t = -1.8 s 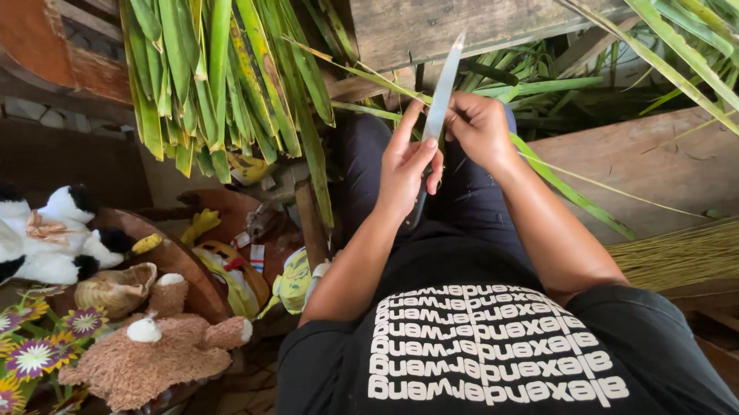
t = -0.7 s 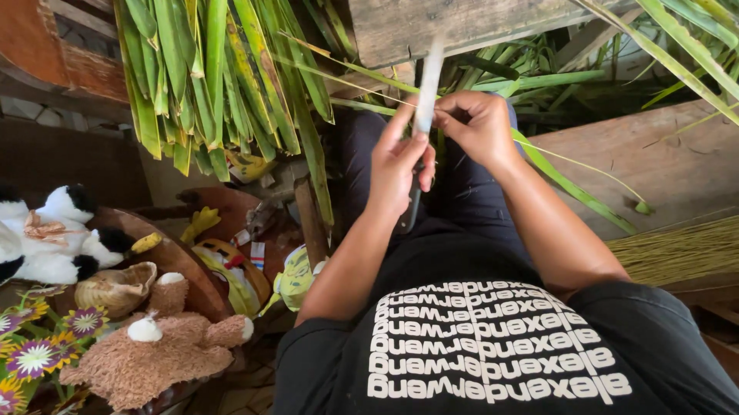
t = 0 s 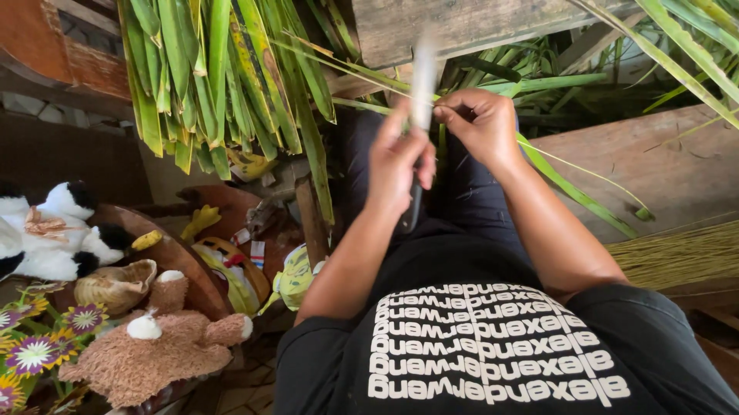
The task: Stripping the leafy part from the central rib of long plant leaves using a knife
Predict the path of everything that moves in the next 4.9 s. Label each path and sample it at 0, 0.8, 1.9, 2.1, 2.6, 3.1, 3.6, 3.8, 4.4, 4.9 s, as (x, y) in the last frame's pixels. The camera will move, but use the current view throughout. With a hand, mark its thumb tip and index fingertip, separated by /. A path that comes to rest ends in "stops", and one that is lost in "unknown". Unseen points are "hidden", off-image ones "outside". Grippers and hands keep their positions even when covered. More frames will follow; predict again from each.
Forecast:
black-handled knife: (420, 124) (424, 121) (396, 114) (431, 114) (476, 127) (435, 110) (441, 116) (451, 126) (436, 117) (387, 95)
long thin leaf rib: (445, 108) (439, 104) (452, 50) (538, 16) (627, 50) (524, 106) (463, 120) (461, 128) (490, 136) (511, 148)
left hand: (423, 131)/(406, 98) (428, 130)/(414, 96) (402, 126)/(388, 100) (433, 139)/(431, 111) (474, 145)/(484, 116) (440, 122)/(432, 89) (442, 133)/(436, 96) (451, 143)/(448, 100) (433, 130)/(428, 95) (393, 108)/(382, 72)
right hand: (437, 110)/(439, 107) (445, 110)/(443, 105) (470, 78)/(474, 81) (523, 47)/(522, 62) (583, 64)/(566, 81) (524, 108)/(508, 100) (461, 127)/(456, 124) (463, 130)/(460, 132) (467, 124)/(460, 117) (471, 127)/(467, 128)

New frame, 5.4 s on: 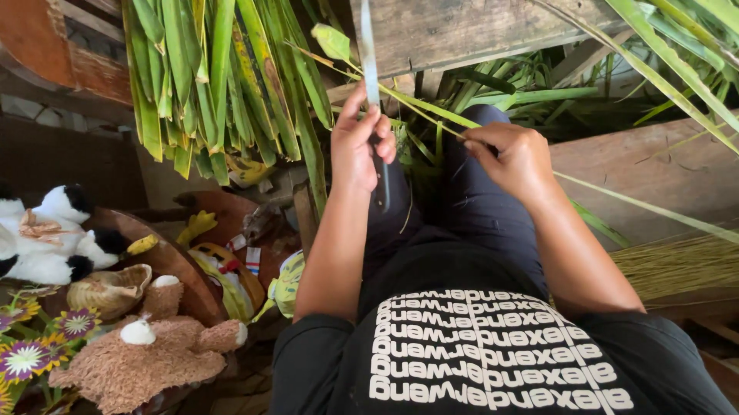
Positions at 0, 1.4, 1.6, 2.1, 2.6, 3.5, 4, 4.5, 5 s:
black-handled knife: (373, 98) (411, 119) (417, 121) (408, 118) (406, 117) (420, 123) (416, 124) (425, 133) (432, 135)
long thin leaf rib: (537, 167) (558, 169) (558, 167) (558, 174) (560, 180) (575, 206) stops
left hand: (376, 109)/(368, 79) (411, 130)/(407, 102) (414, 132)/(410, 105) (412, 126)/(382, 91) (410, 123)/(376, 83) (424, 129)/(402, 84) (418, 129)/(410, 99) (422, 140)/(414, 104) (432, 142)/(426, 106)
right hand: (468, 142)/(464, 135) (462, 122)/(460, 116) (474, 115)/(463, 111) (468, 121)/(460, 116) (465, 125)/(462, 120) (448, 130)/(443, 120) (447, 125)/(444, 117) (454, 123)/(447, 119) (456, 128)/(451, 124)

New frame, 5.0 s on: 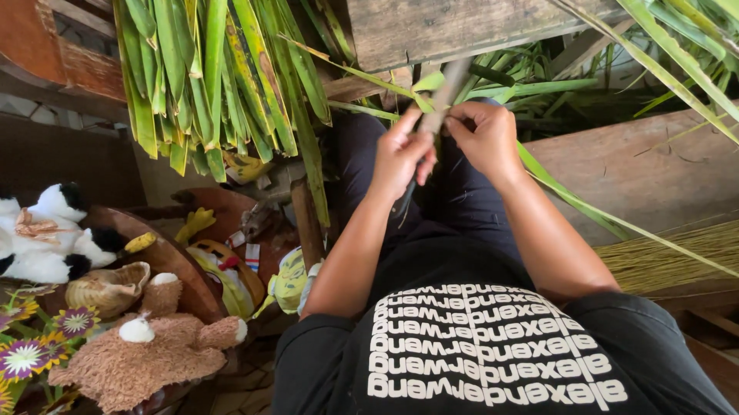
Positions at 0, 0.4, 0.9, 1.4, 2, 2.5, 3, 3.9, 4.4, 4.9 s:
black-handled knife: (428, 129) (411, 120) (411, 123) (430, 116) (425, 127) (425, 121) (421, 120) (424, 121) (397, 106) (396, 107)
long thin leaf rib: (575, 201) (574, 195) (585, 177) (595, 171) (590, 197) (583, 191) (577, 180) (575, 176) stops
left hand: (429, 136)/(422, 99) (415, 126)/(405, 95) (403, 129)/(413, 107) (418, 137)/(428, 97) (427, 135)/(406, 92) (426, 129)/(421, 94) (422, 130)/(414, 93) (424, 131)/(412, 93) (399, 117)/(387, 84) (401, 116)/(381, 80)
right hand: (453, 121)/(448, 117) (448, 122)/(442, 115) (461, 124)/(453, 117) (466, 124)/(454, 121) (466, 113)/(460, 107) (463, 121)/(457, 113) (455, 123)/(452, 117) (448, 123)/(443, 118) (446, 127)/(441, 123) (445, 125)/(442, 125)

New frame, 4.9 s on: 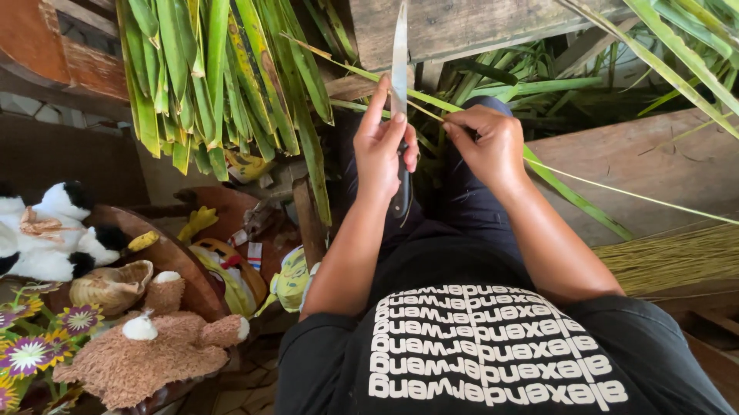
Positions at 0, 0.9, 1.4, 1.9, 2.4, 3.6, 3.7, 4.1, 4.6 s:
black-handled knife: (398, 106) (425, 118) (388, 102) (437, 126) (425, 118) (425, 124) (429, 127) (418, 116) (430, 126)
long thin leaf rib: (575, 178) (575, 185) (584, 183) (575, 172) (576, 171) (571, 200) (570, 200) (570, 198) (564, 199)
left hand: (404, 115)/(384, 78) (430, 126)/(399, 80) (391, 112)/(367, 70) (440, 133)/(417, 82) (425, 130)/(413, 89) (429, 133)/(406, 77) (435, 130)/(414, 76) (422, 120)/(413, 81) (435, 133)/(405, 79)
right hand: (448, 124)/(445, 124) (454, 116)/(446, 116) (470, 108)/(463, 110) (459, 113)/(449, 116) (452, 114)/(448, 110) (450, 114)/(442, 115) (447, 111)/(444, 117) (445, 117)/(440, 123) (448, 111)/(446, 111)

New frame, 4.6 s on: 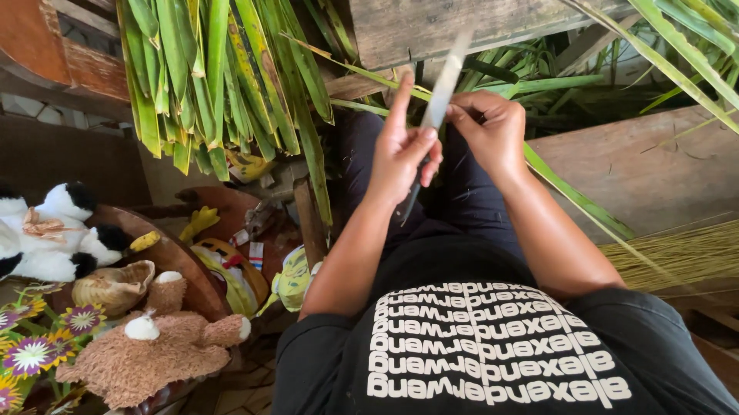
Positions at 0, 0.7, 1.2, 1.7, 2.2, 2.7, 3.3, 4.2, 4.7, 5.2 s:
black-handled knife: (431, 123) (423, 114) (421, 114) (405, 110) (417, 113) (389, 100) (452, 132) (434, 75) (448, 84) (430, 72)
long thin leaf rib: (566, 196) (562, 195) (567, 200) (562, 183) (559, 170) (568, 163) (571, 157) (554, 112) stops
left hand: (436, 130)/(405, 76) (426, 123)/(402, 72) (424, 122)/(411, 79) (407, 122)/(397, 81) (417, 129)/(413, 96) (398, 114)/(388, 84) (453, 143)/(441, 94) (433, 94)/(426, 54) (449, 103)/(439, 60) (430, 93)/(422, 54)
right hand: (448, 109)/(446, 108) (448, 113)/(445, 113) (448, 113)/(442, 117) (443, 124)/(438, 114) (451, 123)/(446, 122) (460, 127)/(456, 125) (467, 116)/(465, 110) (457, 76)/(455, 70) (460, 69)/(457, 63) (455, 74)/(451, 67)

